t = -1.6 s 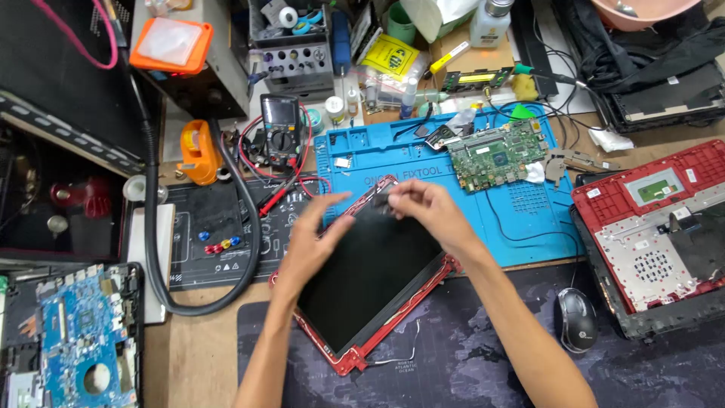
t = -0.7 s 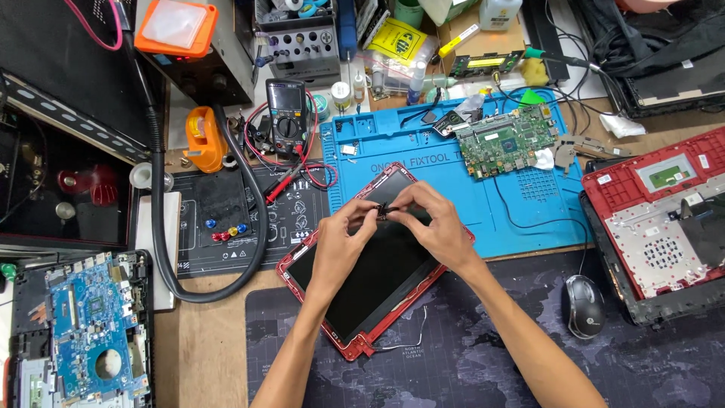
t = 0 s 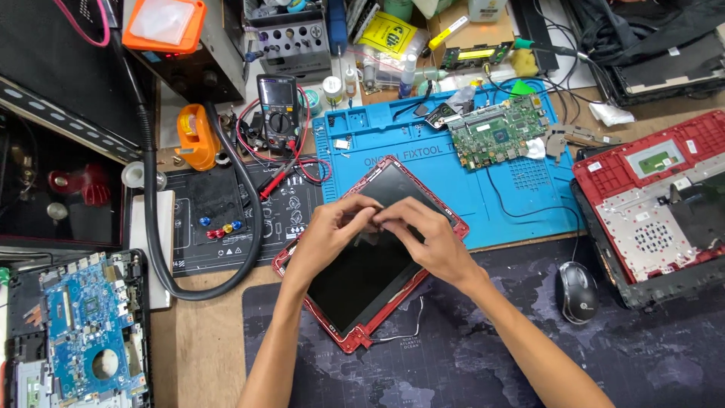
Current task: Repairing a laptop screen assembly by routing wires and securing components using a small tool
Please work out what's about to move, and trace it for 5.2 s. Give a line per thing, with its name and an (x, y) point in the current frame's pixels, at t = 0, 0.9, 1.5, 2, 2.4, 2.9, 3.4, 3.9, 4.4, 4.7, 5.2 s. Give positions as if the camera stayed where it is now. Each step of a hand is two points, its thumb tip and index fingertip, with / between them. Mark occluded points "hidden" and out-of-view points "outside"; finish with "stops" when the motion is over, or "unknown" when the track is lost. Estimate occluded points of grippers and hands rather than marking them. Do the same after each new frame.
red laptop screen assembly: (369, 256) (372, 249) (369, 248) (368, 250) (369, 250) (364, 238) (357, 231) (381, 260) (404, 286) stops
small black metal hinge: (375, 221) (463, 221) (459, 242) (460, 244) (467, 238) (460, 215) (456, 195) (413, 149) (374, 181) (375, 183) (377, 187)
left hand: (373, 210)/(384, 207) (456, 231)/(453, 197) (451, 262)/(455, 223) (452, 262)/(457, 232) (449, 261)/(456, 232) (441, 240)/(450, 210) (384, 209)/(383, 180) (306, 235)/(287, 214) (316, 257)/(298, 252) (359, 224)/(354, 203) (351, 206)/(354, 199)
right hand: (386, 222)/(373, 217) (494, 232)/(479, 232) (490, 241)/(480, 243) (486, 244)/(478, 246) (475, 229)/(469, 219) (464, 192)/(453, 198) (441, 193)/(447, 173) (395, 166)/(396, 143) (363, 197)/(360, 175) (367, 197)/(361, 172) (358, 162)/(352, 145)

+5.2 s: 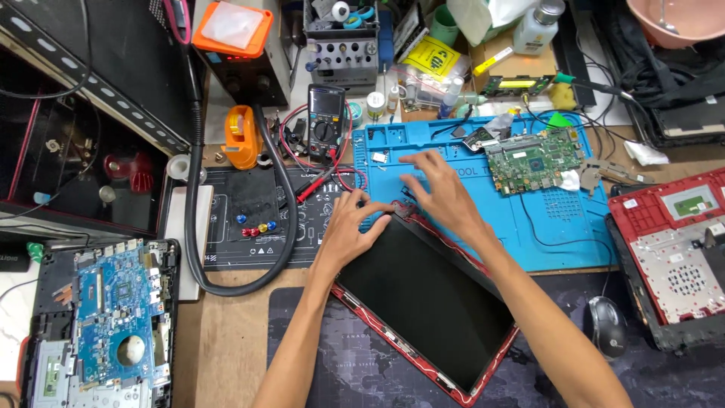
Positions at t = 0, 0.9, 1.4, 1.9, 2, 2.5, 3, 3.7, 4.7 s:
dark-handled precision screwdriver: hidden (352, 55) (442, 178) (483, 192) (488, 195) (488, 192) (489, 193) (493, 192) (485, 188)
left hand: (389, 218)/(392, 211) (380, 212)/(386, 209) (385, 211)/(388, 207) (447, 158)/(444, 159) (453, 154)/(452, 151) (449, 149)/(454, 150) (451, 147)/(456, 149) (459, 147)/(462, 145) (421, 149)/(423, 139)
right hand: (402, 177)/(398, 160) (359, 84)/(339, 54) (454, 202)/(460, 224) (490, 211)/(493, 235) (496, 212)/(499, 236) (495, 215)/(500, 237) (496, 211)/(500, 235) (503, 210)/(503, 235) (499, 204)/(485, 199)

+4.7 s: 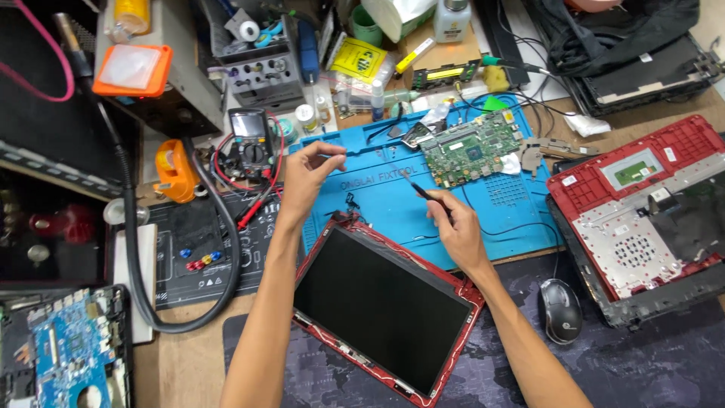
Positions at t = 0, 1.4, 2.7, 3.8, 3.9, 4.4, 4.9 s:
dark-handled precision screwdriver: (416, 188) (398, 197) (406, 192) (415, 186) (415, 186) (414, 187) (429, 179)
left hand: (344, 158)/(345, 148) (342, 176)/(343, 168) (352, 233)/(337, 202) (356, 241)/(345, 222) (354, 241)/(344, 222) (340, 242)/(341, 223) (341, 243)/(341, 220)
right hand: (431, 203)/(419, 199) (421, 205)/(407, 197) (428, 202)/(415, 199) (434, 199)/(423, 195) (433, 199)/(422, 195) (434, 200)/(423, 195) (444, 191)/(427, 203)

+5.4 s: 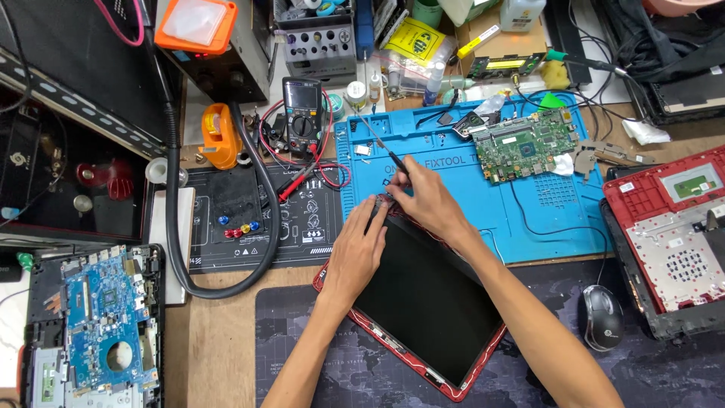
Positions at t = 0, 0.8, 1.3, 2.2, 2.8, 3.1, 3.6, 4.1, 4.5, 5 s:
dark-handled precision screwdriver: (392, 156) (418, 147) (497, 136) (405, 181) (402, 183) (407, 180) (405, 179) (436, 171) (427, 198) (419, 198)
right hand: (387, 192)/(401, 186) (416, 162)/(410, 176) (484, 139)/(507, 101) (411, 177)/(421, 158) (402, 178)/(417, 163) (398, 178)/(421, 162) (399, 178)/(416, 163) (436, 170)/(453, 154) (415, 208)/(413, 200) (406, 210)/(415, 210)

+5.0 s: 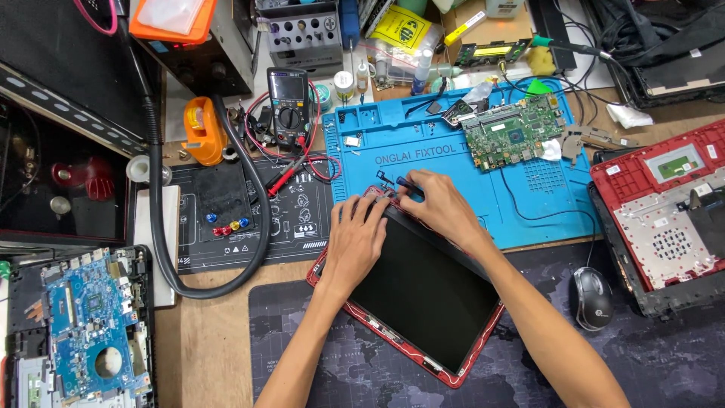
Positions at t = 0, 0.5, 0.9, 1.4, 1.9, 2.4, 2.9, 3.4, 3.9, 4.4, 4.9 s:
red laptop screen assembly: (411, 288) (411, 286) (411, 287) (413, 288) (416, 289) (415, 307) (413, 311) (412, 311) (410, 310) (389, 253) (388, 258)
dark-handled precision screwdriver: (410, 187) (406, 183) (403, 188) (408, 192) (414, 197) (419, 204) (411, 209) (406, 211) (399, 206) (484, 171) (472, 194)
small black metal hinge: (386, 181) (387, 181) (385, 181) (386, 182) (384, 182) (385, 195) (375, 203) (370, 207) (364, 205) (291, 202) (292, 206)
left hand: (384, 219)/(388, 201) (384, 219)/(388, 201) (384, 220)/(387, 199) (383, 221)/(388, 202) (379, 198)/(370, 177) (392, 211)/(391, 204) (382, 218)/(384, 208) (378, 218)/(381, 208) (373, 217)/(375, 206) (311, 211)/(310, 192) (310, 220)/(320, 191)
right hand: (398, 200)/(406, 200) (400, 195)/(401, 187) (405, 195)/(399, 186) (407, 200)/(399, 196) (410, 201)/(404, 197) (407, 210)/(403, 205) (400, 215)/(395, 211) (396, 217)/(395, 217) (386, 211)/(389, 212) (467, 169)/(466, 169) (456, 195)/(458, 187)

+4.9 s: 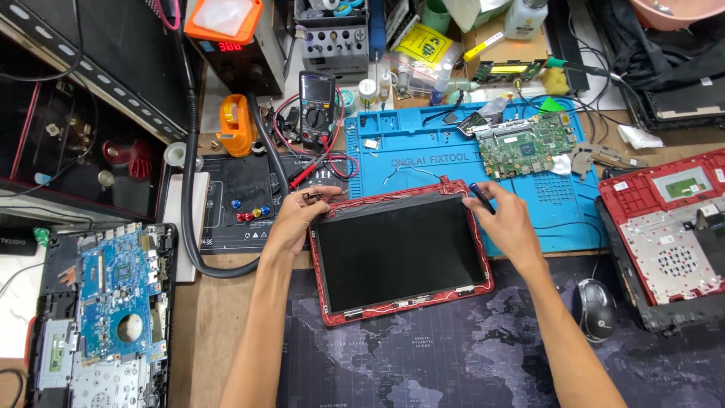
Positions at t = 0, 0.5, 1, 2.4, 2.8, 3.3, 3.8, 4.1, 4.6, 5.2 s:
dark-handled precision screwdriver: (484, 199) (485, 195) (486, 197) (344, 188) (343, 183) (344, 177) (347, 182) (361, 171) (436, 166) (479, 212)
left hand: (330, 211)/(341, 186) (333, 204)/(341, 191) (340, 192)/(341, 189) (328, 217)/(330, 209) (329, 219)/(331, 208) (327, 221)/(332, 208) (327, 221)/(333, 206) (326, 222)/(333, 206) (325, 220)/(331, 209) (326, 223)/(333, 215)
right hand: (469, 200)/(471, 193) (469, 200)/(468, 192) (470, 202)/(470, 196) (340, 196)/(338, 185) (336, 194)/(335, 187) (334, 195)/(334, 193) (343, 193)/(337, 193) (350, 180)/(349, 179) (431, 149)/(421, 137) (484, 180)/(472, 182)

